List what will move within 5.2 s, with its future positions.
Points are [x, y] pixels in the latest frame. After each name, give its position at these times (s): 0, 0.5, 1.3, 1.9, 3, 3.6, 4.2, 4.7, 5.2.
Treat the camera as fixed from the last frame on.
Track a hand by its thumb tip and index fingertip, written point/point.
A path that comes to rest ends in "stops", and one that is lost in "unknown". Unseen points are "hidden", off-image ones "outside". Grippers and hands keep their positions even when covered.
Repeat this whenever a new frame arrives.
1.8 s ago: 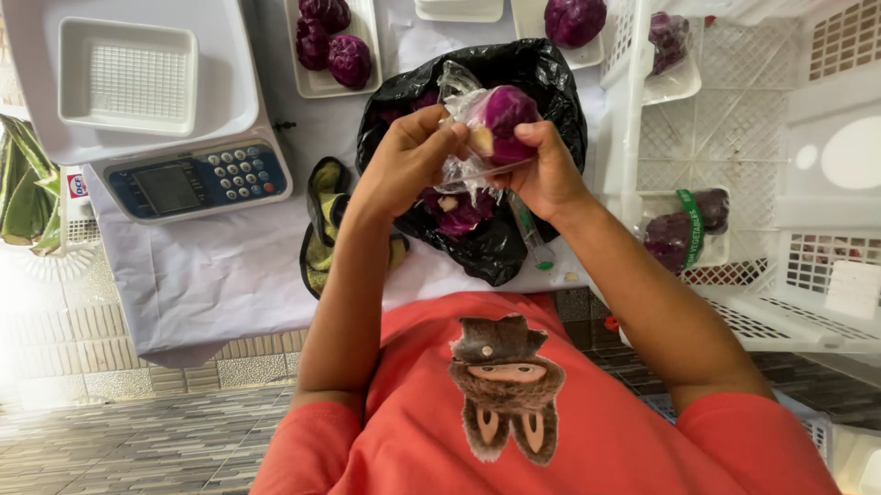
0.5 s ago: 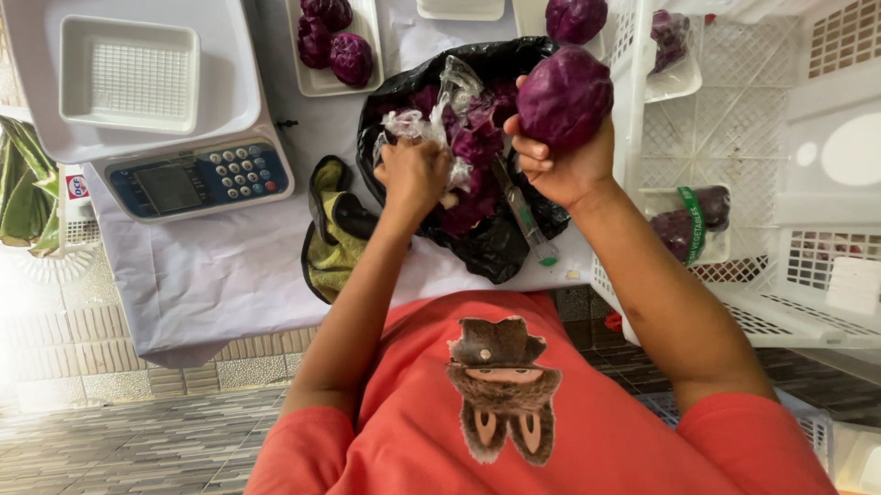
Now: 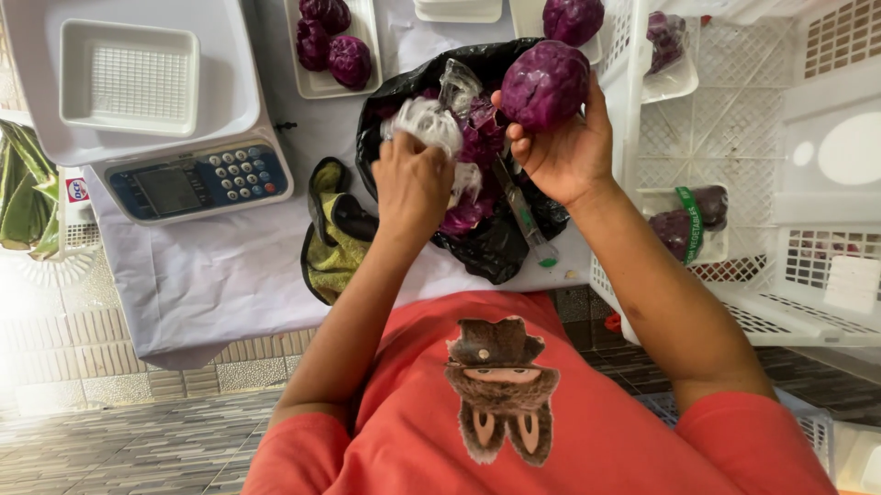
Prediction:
small red cabbage head: [545, 87] [537, 89] [518, 140] [509, 152] [520, 134] [514, 147] [504, 155] stops
clear plastic wrap: [428, 127] [454, 161] [515, 208] stops
left hand: [452, 157]/[436, 167] [472, 169]/[443, 169] [513, 162]/[483, 107] [496, 157]/[471, 132] [461, 114]/[454, 123] [487, 143]/[484, 117] [495, 150]/[476, 137] [455, 132]/[451, 133] [461, 134]/[470, 126]
right hand: [586, 76]/[513, 79] [580, 75]/[511, 78] [573, 92]/[493, 107] [539, 128]/[499, 117] [562, 93]/[505, 96] [545, 113]/[504, 112] [529, 128]/[494, 112] [528, 131]/[487, 115] [531, 128]/[492, 118]

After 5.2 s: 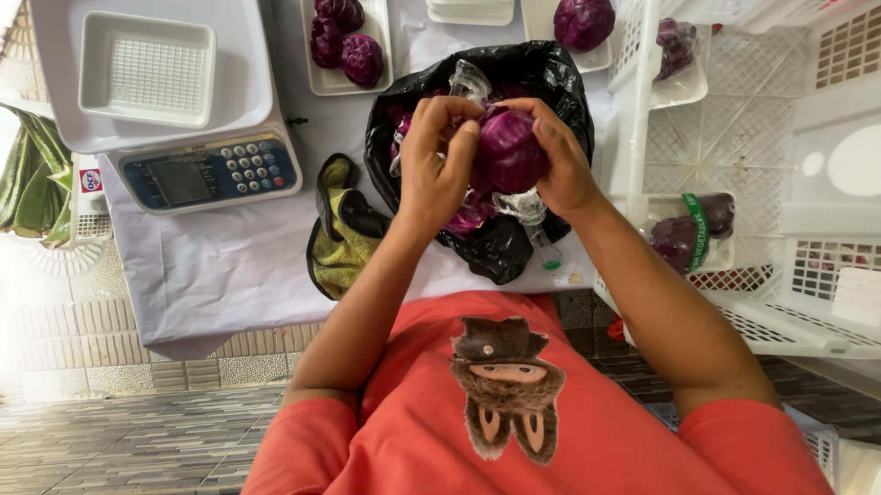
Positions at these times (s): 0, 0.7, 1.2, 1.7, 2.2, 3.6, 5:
small red cabbage head: [508, 150] [501, 141] [509, 122] [499, 127] [491, 142] [516, 136] [526, 127]
loose purple cabbage leaf: hidden [464, 120] [472, 93] [464, 97] [454, 117] [471, 131] [458, 128]
left hand: [468, 126]/[478, 119] [441, 98]/[444, 113] [507, 129]/[460, 87] [456, 126]/[461, 115] [451, 123]/[448, 136] [455, 103]/[471, 119] [478, 139]/[470, 113]
right hand: [537, 123]/[500, 114] [506, 166]/[499, 98] [508, 137]/[515, 76] [494, 143]/[507, 82] [490, 161]/[504, 108] [520, 128]/[514, 95] [573, 141]/[526, 69]

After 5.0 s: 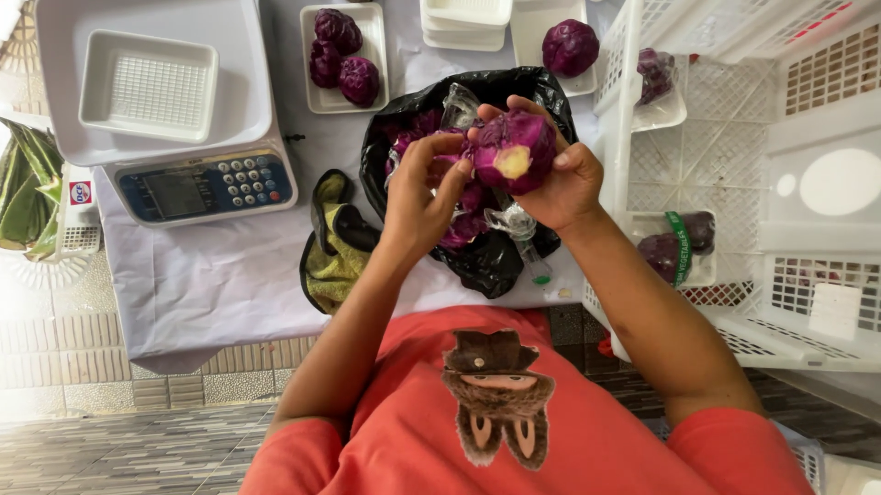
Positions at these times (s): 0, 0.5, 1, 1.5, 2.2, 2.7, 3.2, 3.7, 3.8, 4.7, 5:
small red cabbage head: [513, 151] [497, 175] [484, 178] [467, 178] [459, 170] [483, 180] [467, 187] [461, 204] [461, 206] [457, 217] [460, 217]
left hand: [468, 162]/[460, 137] [498, 186]/[480, 151] [443, 175]/[492, 170] [455, 184]/[459, 145] [470, 180]/[442, 139] [478, 186]/[474, 149] [472, 206]/[466, 153] [456, 193]/[463, 172] [456, 190]/[459, 172] [457, 183]/[450, 178] [455, 199]/[445, 178]
right hand: [558, 166]/[513, 97] [568, 130]/[528, 112] [559, 132]/[525, 121] [478, 191]/[494, 149] [486, 164]/[489, 159] [539, 137]/[544, 141] [480, 186]/[478, 151] [485, 178]/[475, 165] [486, 187]/[476, 171] [484, 199]/[472, 186] [487, 196]/[480, 183]

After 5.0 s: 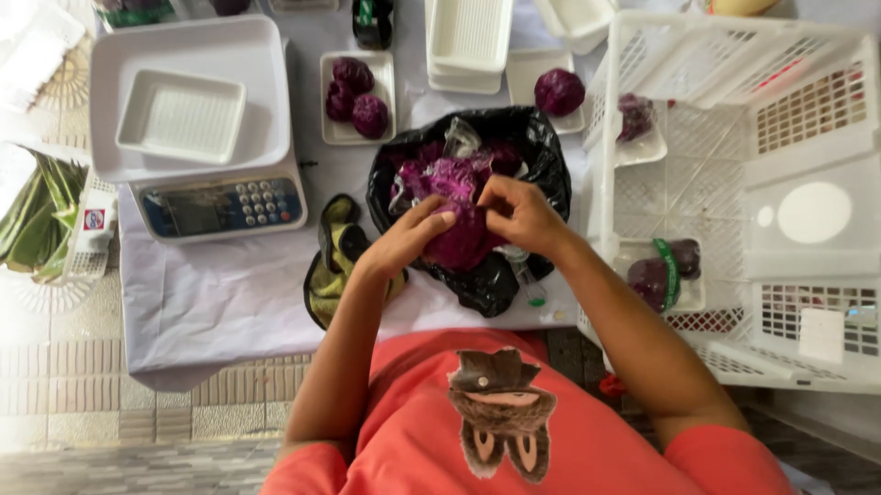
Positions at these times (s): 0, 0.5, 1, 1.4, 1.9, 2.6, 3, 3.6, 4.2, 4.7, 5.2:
small red cabbage head: [458, 234] [479, 229] [469, 217] [466, 207] [467, 232] [475, 221] [477, 199] [475, 197] [478, 193] [466, 200] [456, 213]
large purple cabbage leaf: hidden [503, 194] [482, 176] [494, 168] [512, 171] [532, 137] [512, 146] [477, 167] stops
left hand: [454, 214]/[445, 199] [479, 265]/[476, 195] [469, 234]/[465, 183] [485, 205]/[464, 178] [431, 217]/[488, 191] [478, 200]/[503, 186] [441, 189]/[487, 182] [494, 234]/[445, 155] [505, 227]/[449, 145] [462, 212]/[448, 164] [428, 202]/[467, 196]
right hand: [484, 215]/[477, 203] [513, 186]/[511, 176] [493, 180]/[483, 187] [503, 172]/[500, 178] [518, 178]/[514, 179] [551, 149]/[549, 168] [534, 151]/[533, 166] [492, 181]/[486, 182] [509, 186]/[483, 157] [483, 215]/[487, 154] [511, 172]/[508, 164]

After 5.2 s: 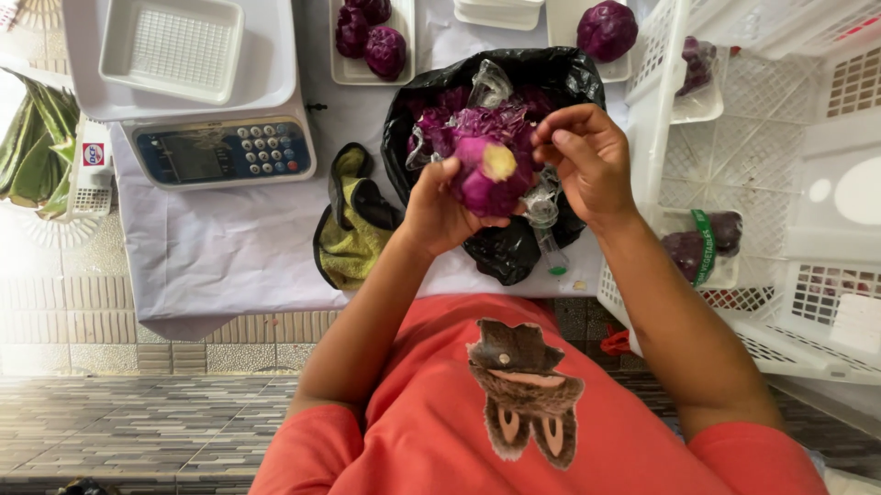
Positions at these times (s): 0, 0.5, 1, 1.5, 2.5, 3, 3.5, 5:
small red cabbage head: [489, 176] [464, 157] [497, 167] [479, 157] [471, 169] [472, 168] [479, 162] [487, 169]
clear plastic wrap: [540, 203] [533, 204] [519, 190] [505, 174] stops
green and clear utility knife: [551, 249] [551, 249] [556, 248] [585, 165] [504, 177] [510, 172] [526, 166] [581, 205]
left hand: [458, 162]/[502, 157] [421, 138]/[485, 146] [484, 155]/[490, 137] [455, 135]/[490, 140] [460, 124]/[475, 160] [459, 143]/[480, 123] [471, 151]/[478, 112] [454, 128]/[510, 143]
right hand: [555, 131]/[552, 121] [533, 199]/[536, 191] [516, 214]/[544, 183] [602, 107]/[577, 89] [507, 191]/[496, 135] [512, 179]/[496, 137] [515, 167]/[502, 124] [546, 145]/[534, 115]

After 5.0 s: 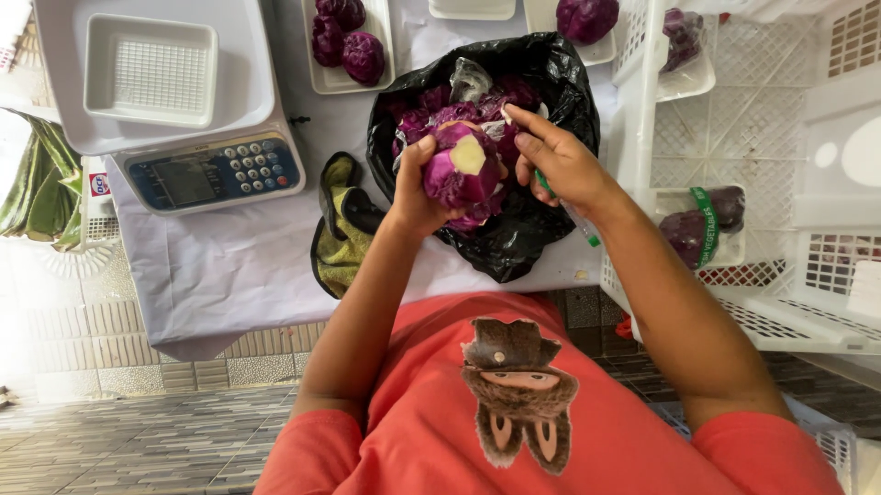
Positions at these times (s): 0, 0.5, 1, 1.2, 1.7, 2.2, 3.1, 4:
small red cabbage head: [461, 168] [461, 161] [442, 149] [447, 149] [484, 143] [461, 170] [162, 84] [148, 95]
green and clear utility knife: [557, 197] [556, 203] [517, 168] [490, 209] stops
left hand: [423, 129]/[482, 139] [427, 134]/[467, 138] [415, 124]/[447, 103] [424, 135]/[439, 94] [502, 197]/[429, 95] [485, 213]/[430, 131] [186, 73]/[120, 83] [203, 73]/[92, 95]
right hand: [523, 136]/[508, 107] [515, 146]/[502, 123] [511, 144]/[536, 108] [514, 143]/[529, 107] [500, 174]/[492, 109] [487, 199]/[476, 127] [506, 193]/[489, 176] [509, 183]/[495, 166]

